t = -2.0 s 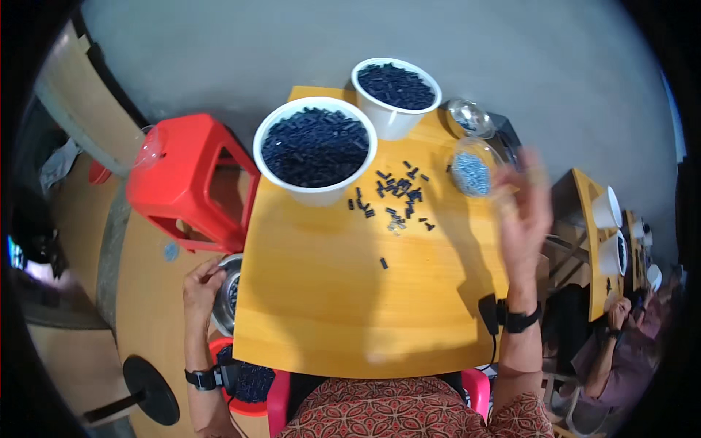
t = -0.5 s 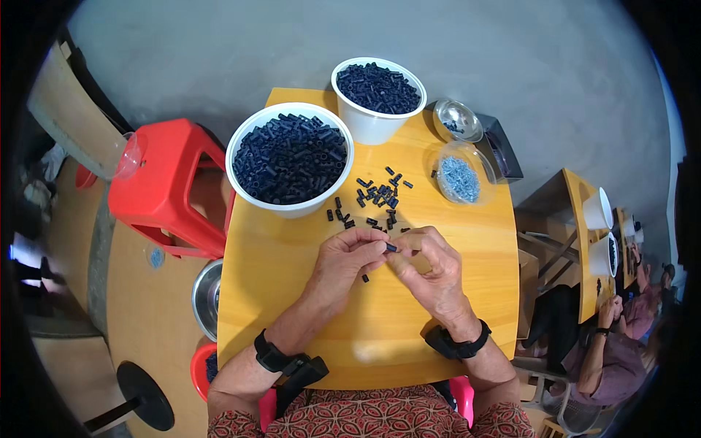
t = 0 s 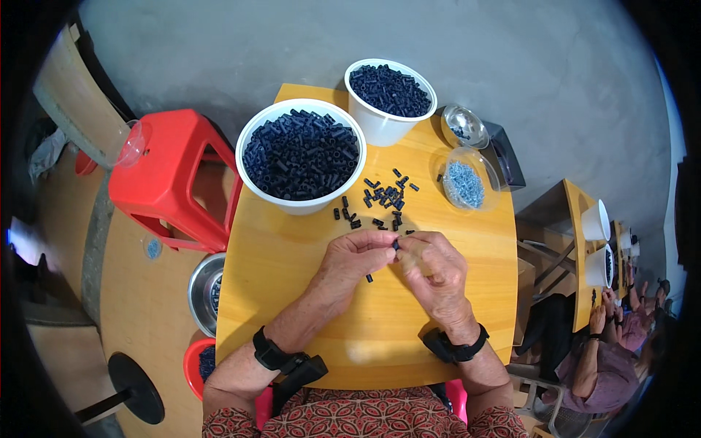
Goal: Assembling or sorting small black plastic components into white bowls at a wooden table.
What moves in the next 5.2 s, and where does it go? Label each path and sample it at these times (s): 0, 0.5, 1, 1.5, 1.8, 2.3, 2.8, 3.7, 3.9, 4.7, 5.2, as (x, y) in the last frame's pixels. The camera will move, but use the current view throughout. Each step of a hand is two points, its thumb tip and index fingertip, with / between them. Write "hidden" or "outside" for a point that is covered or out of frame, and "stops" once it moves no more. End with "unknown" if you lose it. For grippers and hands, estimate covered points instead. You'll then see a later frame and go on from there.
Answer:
small black plastic tube: (395, 245) (405, 265) (359, 239) (351, 241) (360, 244) (376, 254) (375, 254) (375, 257) (374, 252) (367, 261) (362, 252)
left hand: (390, 253)/(393, 241) (400, 268)/(402, 252) (357, 245)/(363, 236) (349, 242)/(353, 229) (361, 249)/(363, 237) (372, 261)/(374, 252) (370, 259)/(374, 250) stops
right hand: (405, 257)/(408, 244) (408, 275)/(411, 262) (423, 247)/(425, 237) (391, 252)/(393, 250) (392, 252)/(393, 249) (394, 262)/(394, 255) (391, 264)/(393, 257) (384, 263)/(387, 255) (383, 268)/(389, 251) (377, 272)/(380, 256) (378, 272)/(382, 258)

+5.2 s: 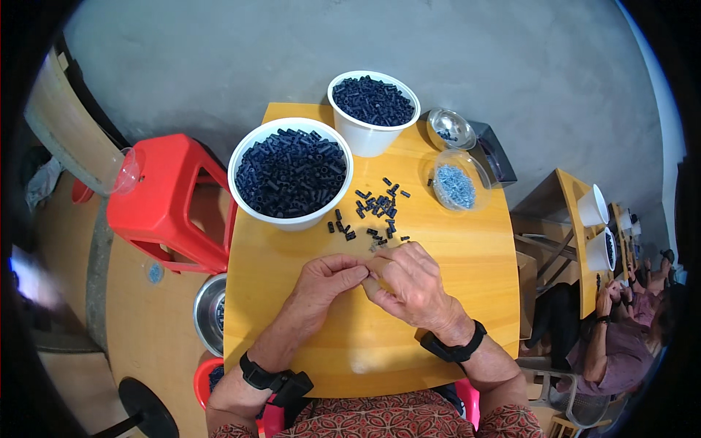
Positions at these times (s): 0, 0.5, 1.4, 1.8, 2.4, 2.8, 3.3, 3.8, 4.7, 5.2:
small black plastic tube: (357, 261) (352, 253) (348, 241) (379, 254) (445, 259) (447, 262) (443, 263) (441, 264) (435, 265) (431, 272)
small black plastic cap: hidden hidden hidden (388, 260) (455, 259) (456, 257) (453, 260) (453, 260) (438, 261) (433, 269)
left hand: (362, 270)/(368, 263) (351, 260)/(352, 252) (346, 248)/(346, 240) (376, 260)/(375, 248) (445, 269)/(444, 259) (445, 271)/(445, 260) (440, 272)/(441, 261) (438, 272)/(440, 262) (430, 272)/(433, 264) (425, 276)/(434, 274)
right hand: (374, 281)/(377, 266) (383, 189)/(381, 183) (372, 251)/(373, 247) (391, 270)/(395, 262) (462, 263)/(464, 253) (458, 265)/(459, 256) (454, 267)/(458, 262) (457, 267)/(461, 261) (441, 282)/(451, 258) (433, 282)/(441, 267)

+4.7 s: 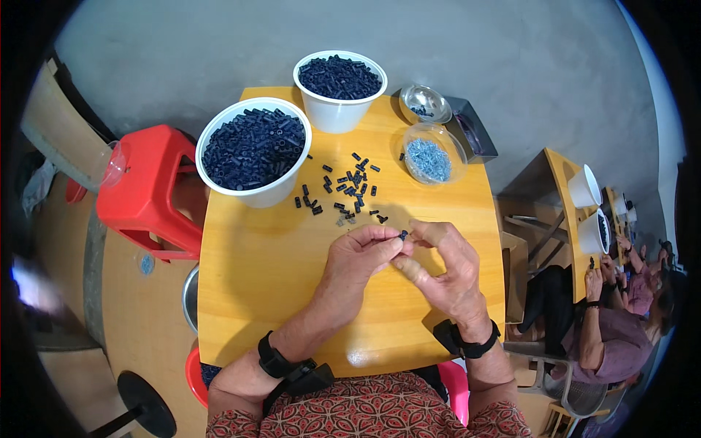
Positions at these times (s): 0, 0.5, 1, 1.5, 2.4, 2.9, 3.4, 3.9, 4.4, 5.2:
small black plastic tube: hidden hidden hidden hidden (350, 248) (355, 268) (357, 268) (360, 268) (362, 268) (317, 225)
left hand: (396, 245)/(400, 237) (390, 249)/(402, 248) (384, 257)/(391, 258) (185, 256)/(185, 250) (329, 258)/(335, 246) (342, 262)/(350, 256) (356, 265)/(361, 258) (349, 260)/(359, 259) (354, 264)/(365, 258) (315, 231)/(316, 225)
right hand: (409, 256)/(417, 229) (400, 256)/(406, 239) (392, 265)/(402, 263) (424, 211)/(425, 199) (356, 255)/(355, 241) (362, 274)/(360, 259) (371, 279)/(371, 260) (367, 275)/(367, 262) (369, 276)/(368, 259) (377, 224)/(375, 217)

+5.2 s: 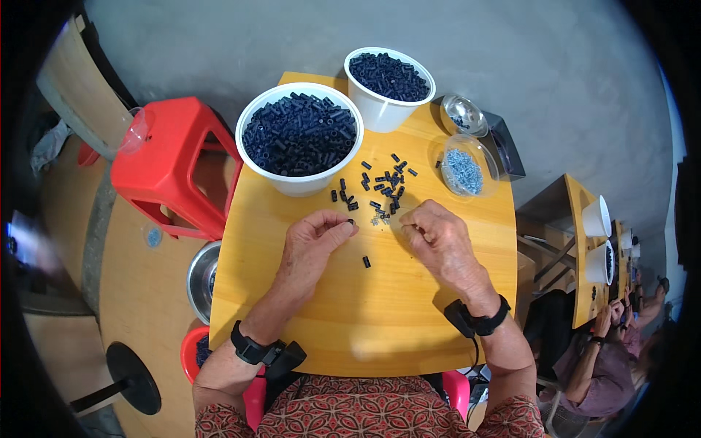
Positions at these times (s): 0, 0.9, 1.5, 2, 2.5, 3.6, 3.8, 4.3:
small black plastic tube: (350, 222) (354, 224) (354, 228) (355, 227) (380, 249) (381, 253) (382, 248) hidden
tiny metal pin: hidden (393, 244) (407, 243) (421, 243) (394, 253) hidden hidden hidden
left hand: (348, 228)/(349, 222) (353, 231)/(352, 226) (353, 235)/(352, 230) (354, 234)/(353, 229) (376, 257)/(376, 249) (376, 259)/(378, 250) (375, 255)/(379, 247) (371, 255)/(374, 250)
right hand: (411, 228)/(410, 221) (402, 248)/(402, 243) (397, 260)/(397, 256) (426, 248)/(431, 247) (408, 254)/(406, 240) (389, 262)/(389, 254) (389, 262)/(393, 247) (381, 262)/(385, 251)

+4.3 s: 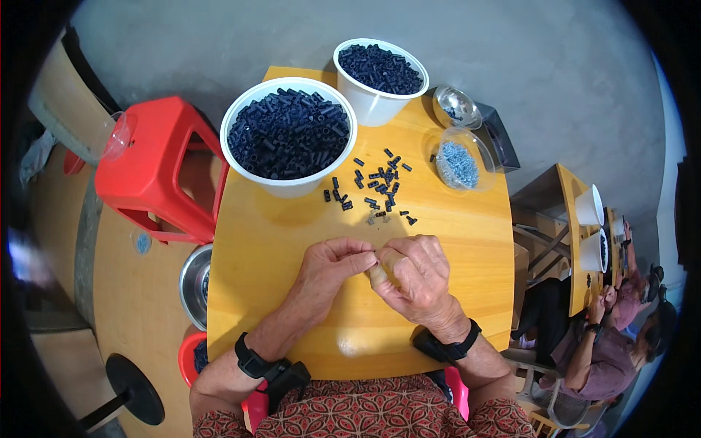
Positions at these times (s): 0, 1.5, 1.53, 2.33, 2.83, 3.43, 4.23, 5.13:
small black plastic tube: hidden (334, 219) (333, 219) (337, 218) (364, 234) (371, 238) (357, 228) (369, 238)
small black plastic cap: hidden hidden hidden hidden (378, 221) (381, 231) (366, 231) (376, 232)
left hand: (370, 257)/(373, 250) (333, 224)/(335, 223) (333, 224)/(335, 223) (335, 225)/(338, 223) (361, 244)/(363, 236) (368, 249)/(369, 239) (358, 237)/(355, 228) (367, 246)/(368, 238)
right hand: (381, 263)/(386, 252) (349, 205)/(354, 194) (348, 204)/(353, 194) (350, 206)/(349, 200) (383, 224)/(378, 212) (385, 235)/(383, 225) (373, 238)/(368, 227) (381, 238)/(379, 226)

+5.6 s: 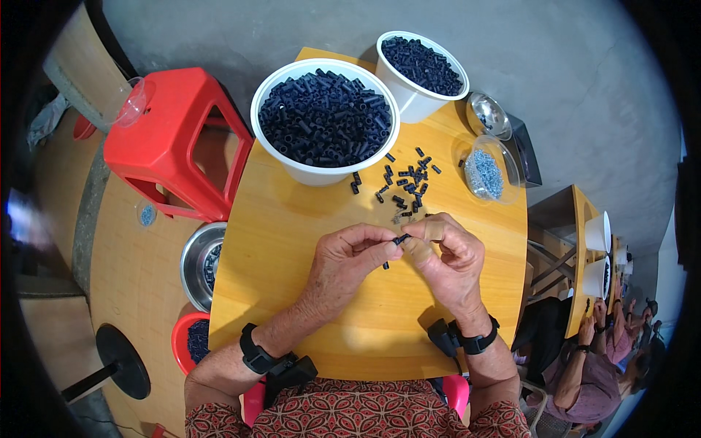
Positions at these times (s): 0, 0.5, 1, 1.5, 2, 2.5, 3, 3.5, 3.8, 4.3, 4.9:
right hand: (411, 244)/(410, 234) (410, 245)/(410, 233) (411, 244)/(410, 235) (408, 245)/(405, 237) (402, 255)/(410, 227) (405, 256)/(417, 246) (421, 243)/(418, 223) (408, 252)/(413, 237) (398, 257)/(405, 237) (404, 253)/(413, 234) (407, 246)/(408, 240)

